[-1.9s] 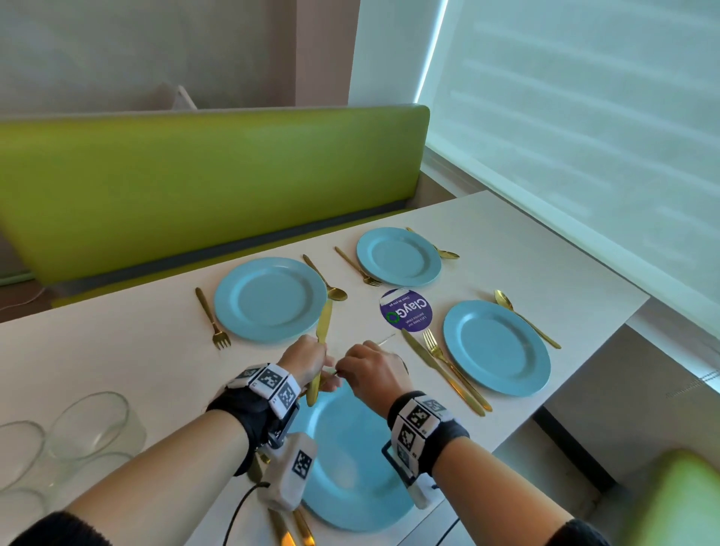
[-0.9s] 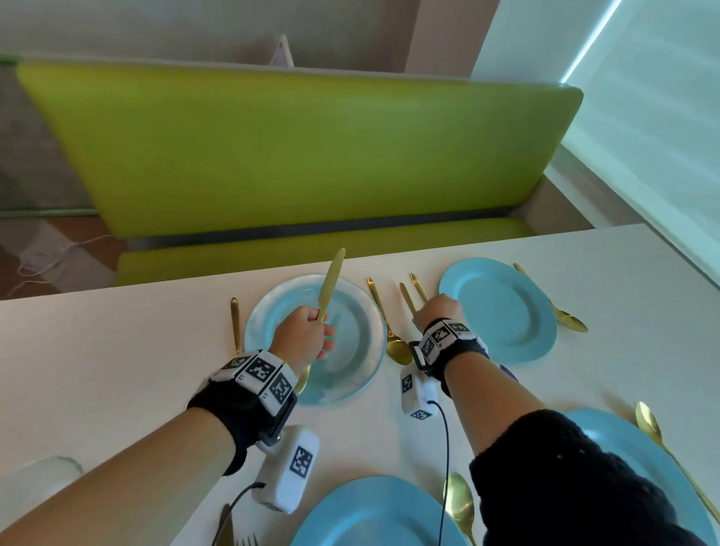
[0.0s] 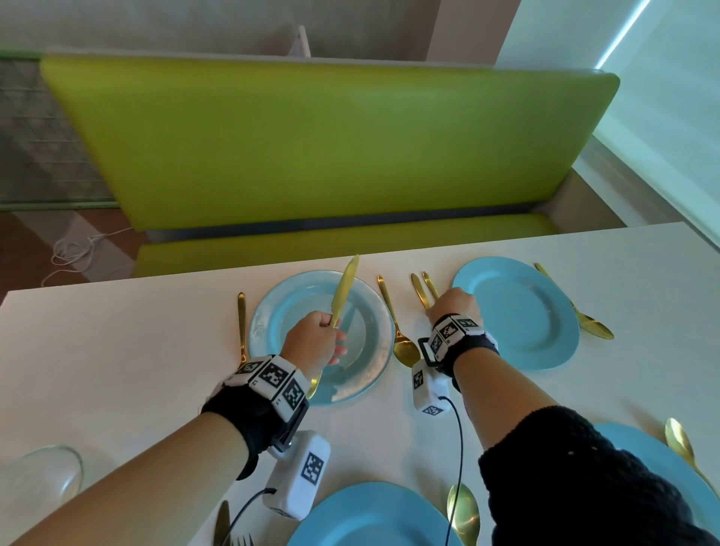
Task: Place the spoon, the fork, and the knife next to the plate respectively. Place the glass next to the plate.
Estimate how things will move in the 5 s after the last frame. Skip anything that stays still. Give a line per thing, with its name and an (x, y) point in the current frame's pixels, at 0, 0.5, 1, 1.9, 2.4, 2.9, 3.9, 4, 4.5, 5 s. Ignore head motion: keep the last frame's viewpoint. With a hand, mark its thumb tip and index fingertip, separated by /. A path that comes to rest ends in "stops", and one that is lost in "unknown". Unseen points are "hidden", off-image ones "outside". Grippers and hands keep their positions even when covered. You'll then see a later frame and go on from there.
gold knife: (426, 303) (436, 325) stops
gold knife: (334, 321) (340, 344) (230, 432) (222, 350) (226, 326) (221, 332) (229, 361) stops
left hand: (327, 326)/(341, 321) (322, 361)/(320, 337) (205, 452)/(223, 379) (120, 315)/(133, 306) (129, 310)/(141, 302) (124, 325)/(134, 317) outside outside outside outside
right hand: (437, 309)/(441, 311) (336, 350)/(323, 343) (202, 455)/(202, 451) (218, 361)/(236, 359) (234, 333)/(239, 334) (225, 342)/(234, 343) outside outside outside outside

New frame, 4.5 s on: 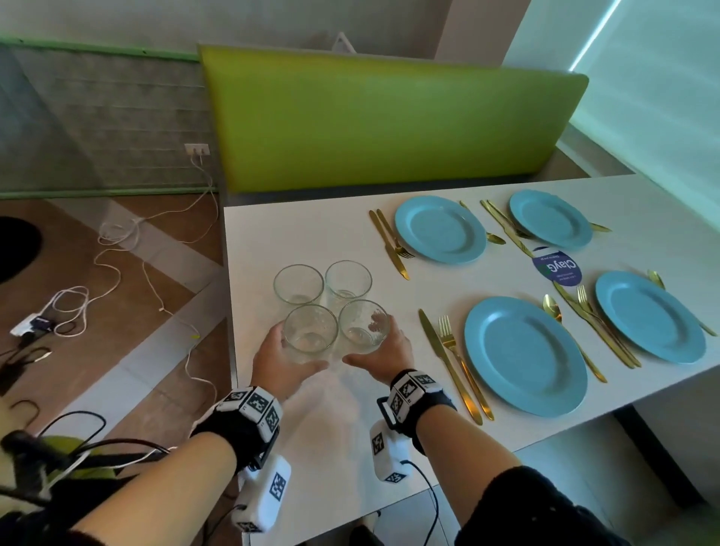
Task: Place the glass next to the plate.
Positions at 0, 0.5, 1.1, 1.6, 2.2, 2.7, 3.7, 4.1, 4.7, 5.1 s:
clear textured glass: (309, 333) (366, 324) (514, 247) (548, 230) (556, 242) (564, 253) (572, 255) stops
clear textured glass: (362, 326) (425, 305) (611, 256) (638, 238) (637, 242) stops
clear textured glass: (348, 284) (348, 284) (348, 284) (348, 284) (348, 284) (348, 284) (348, 284) (348, 284) (349, 286) (364, 278)
left hand: (328, 363)/(289, 323) (380, 358)/(354, 311) (534, 275)/(501, 239) (566, 248)/(535, 223) (572, 261)/(543, 238) (575, 271)/(548, 242) (537, 274)/(515, 256) (414, 267)/(402, 239) (305, 328)/(266, 271) (326, 311)/(301, 274)
right hand: (343, 357)/(372, 319) (403, 333)/(433, 304) (582, 268)/(614, 265) (612, 246)/(641, 253) (612, 250)/(642, 256) (608, 258)/(641, 262) (592, 286)/(611, 281) (423, 310)/(432, 296) (334, 316)/(362, 278) (352, 304)/(376, 277)

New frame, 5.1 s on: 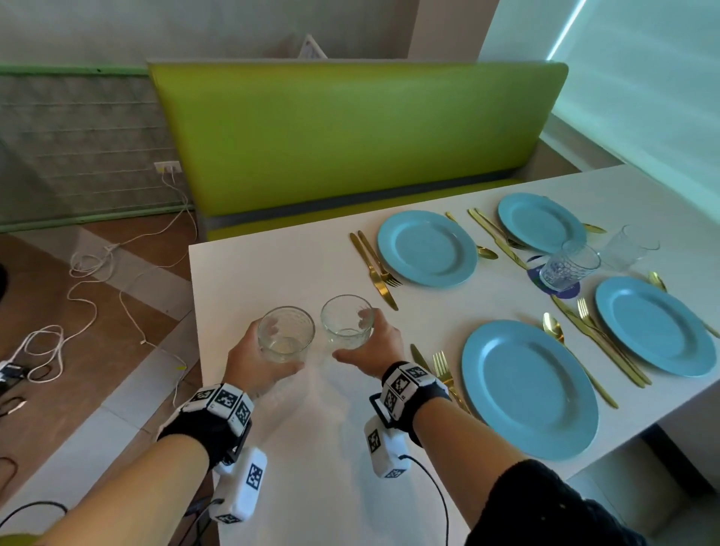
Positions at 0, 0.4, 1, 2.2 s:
clear textured glass: (286, 335) (378, 287) (451, 279) (452, 301)
clear textured glass: (347, 322) (481, 277) (523, 279) (517, 281)
left hand: (306, 365)/(276, 322) (397, 316)/(367, 272) (473, 305)/(440, 265) (469, 324)/(442, 287)
right hand: (336, 352)/(360, 316) (460, 297)/(491, 281) (507, 291)/(540, 284) (516, 312)/(546, 288)

